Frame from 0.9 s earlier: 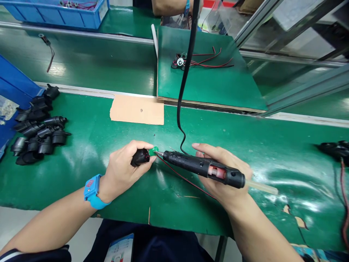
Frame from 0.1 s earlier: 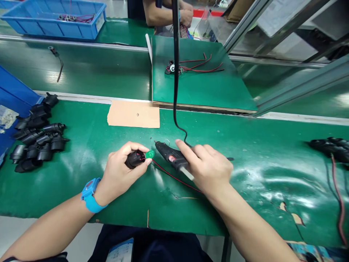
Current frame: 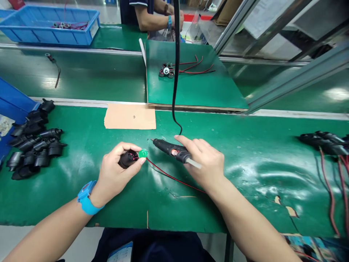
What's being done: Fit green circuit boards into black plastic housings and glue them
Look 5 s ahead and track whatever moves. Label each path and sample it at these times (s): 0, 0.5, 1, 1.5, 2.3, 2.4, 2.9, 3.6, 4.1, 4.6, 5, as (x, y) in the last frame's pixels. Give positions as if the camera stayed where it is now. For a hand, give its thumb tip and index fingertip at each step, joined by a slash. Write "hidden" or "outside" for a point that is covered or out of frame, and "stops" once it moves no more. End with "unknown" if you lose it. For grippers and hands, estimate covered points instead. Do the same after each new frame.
black hot glue gun: (172, 151) (140, 123) (141, 125) stops
black housing with wired circuit board: (130, 158) (130, 161) (138, 166) (153, 166) (155, 167) (155, 167) (149, 165) (153, 167) (175, 165) (196, 156) (211, 150)
left hand: (143, 159)/(139, 152) (141, 160)/(135, 152) (147, 160)/(138, 152) (153, 170)/(154, 155) (157, 172)/(159, 158) (156, 169)/(159, 159) (151, 166)/(155, 159) (156, 169)/(153, 149) (154, 171)/(148, 141) (55, 132)/(53, 133) (87, 134)/(84, 128)
right hand: (179, 147)/(176, 138) (149, 129)/(141, 118) (156, 165)/(146, 157) (165, 163)/(159, 160) (171, 176)/(158, 166) (168, 176)/(157, 167) (161, 173)/(159, 171) (156, 174)/(155, 162) (177, 167)/(181, 158) (206, 115)/(207, 113) (166, 72)/(168, 62)

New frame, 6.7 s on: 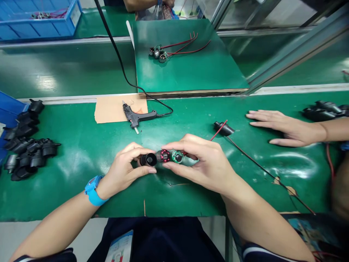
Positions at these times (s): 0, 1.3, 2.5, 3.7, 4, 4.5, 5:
black plastic housing: (147, 159) (149, 161) (146, 161) (145, 159) (146, 161) (142, 159) (132, 163)
green circuit board with red and black wires: (176, 156) (158, 160) (160, 161) (157, 155) (158, 157) (153, 153) (146, 157)
left hand: (156, 170)/(155, 154) (154, 170)/(157, 153) (151, 163)/(154, 154) (151, 161)/(153, 152) (150, 162)/(154, 154) (149, 166)/(149, 152) (150, 164)/(144, 154)
right hand: (166, 163)/(162, 150) (160, 154)/(165, 166) (149, 163)/(146, 151) (148, 162)/(149, 149) (149, 163)/(149, 149) (157, 158)/(161, 161) (151, 166)/(151, 166)

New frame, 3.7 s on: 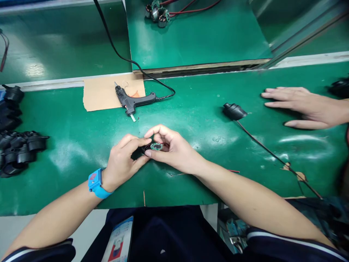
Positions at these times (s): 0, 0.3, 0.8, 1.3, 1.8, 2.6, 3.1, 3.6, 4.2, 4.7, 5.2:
black hot glue gun: (130, 103) (130, 103) (130, 103) (130, 103) (126, 103) (215, 128) (199, 141) (195, 141) (194, 139) (186, 139) (196, 141)
black plastic housing: (143, 151) (144, 153) (138, 152) (126, 157) (122, 148) (128, 153) (131, 155) (131, 156) (130, 156) (129, 162) (129, 159)
green circuit board with red and black wires: (156, 146) (157, 148) (151, 145) (143, 150) (136, 141) (139, 143) (142, 145) (141, 145) (140, 146) (142, 152) (142, 150)
left hand: (149, 152)/(152, 142) (148, 154)/(152, 144) (146, 159)/(146, 143) (147, 158)/(140, 147) (139, 147)/(132, 138) (141, 150)/(134, 140) (142, 152)/(137, 142) (143, 152)/(137, 142) (142, 152)/(137, 143) (143, 157)/(138, 150) (143, 155)/(137, 147)
right hand: (146, 154)/(146, 140) (147, 155)/(147, 139) (155, 151)/(160, 154) (149, 160)/(149, 159) (143, 109)/(133, 95) (184, 133)/(194, 111) (184, 133)/(180, 118) (188, 133)/(178, 120) (187, 133)/(179, 120) (187, 130)/(179, 117) (183, 135)/(181, 120)

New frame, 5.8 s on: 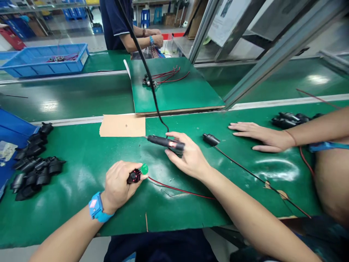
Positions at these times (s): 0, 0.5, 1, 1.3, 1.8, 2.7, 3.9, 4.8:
black hot glue gun: (167, 143) (137, 132) stops
black plastic housing: (134, 176) (122, 173) (136, 168) (141, 167) (141, 166) (139, 167) (143, 167) (168, 177)
green circuit board with red and black wires: (144, 170) (130, 166) (142, 162) (144, 163) (141, 164) (137, 165) (141, 165) (187, 177)
left hand: (145, 174)/(140, 166) (138, 170)/(133, 162) (144, 173)/(145, 159) (147, 173)/(147, 160) (148, 174)/(150, 161) (145, 170)/(146, 163) (151, 171)/(152, 165) (165, 172)/(160, 184)
right hand: (166, 149)/(163, 137) (141, 147)/(135, 140) (151, 167)/(149, 166) (156, 167)/(149, 166) (157, 174)/(148, 168) (148, 176)/(146, 169) (150, 178)/(149, 163) (189, 193)/(178, 184)

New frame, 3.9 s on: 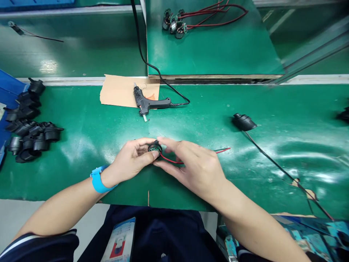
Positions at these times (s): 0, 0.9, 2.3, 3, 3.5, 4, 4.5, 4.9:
black plastic housing: (155, 149) (185, 164) hidden outside outside outside stops
green circuit board with red and black wires: (155, 149) (205, 171) hidden outside outside outside stops
left hand: (161, 153)/(162, 145) (182, 157)/(169, 167) outside outside/(341, 253) outside/(327, 245) outside/(329, 247) outside/(332, 250) outside
right hand: (159, 160)/(161, 143) (212, 187)/(197, 173) outside outside outside outside outside outside

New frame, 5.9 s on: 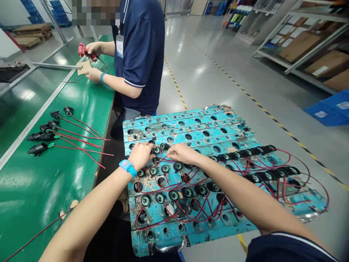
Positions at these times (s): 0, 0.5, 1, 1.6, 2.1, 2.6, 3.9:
black plastic housing: (165, 148) (171, 144) (162, 147) stops
left hand: (154, 156)/(154, 147) (163, 154)/(161, 149) (167, 153)/(162, 145) outside unknown
right hand: (166, 156)/(165, 154) (167, 147)/(165, 143) (183, 151)/(182, 149) (116, 212)/(116, 208) unknown

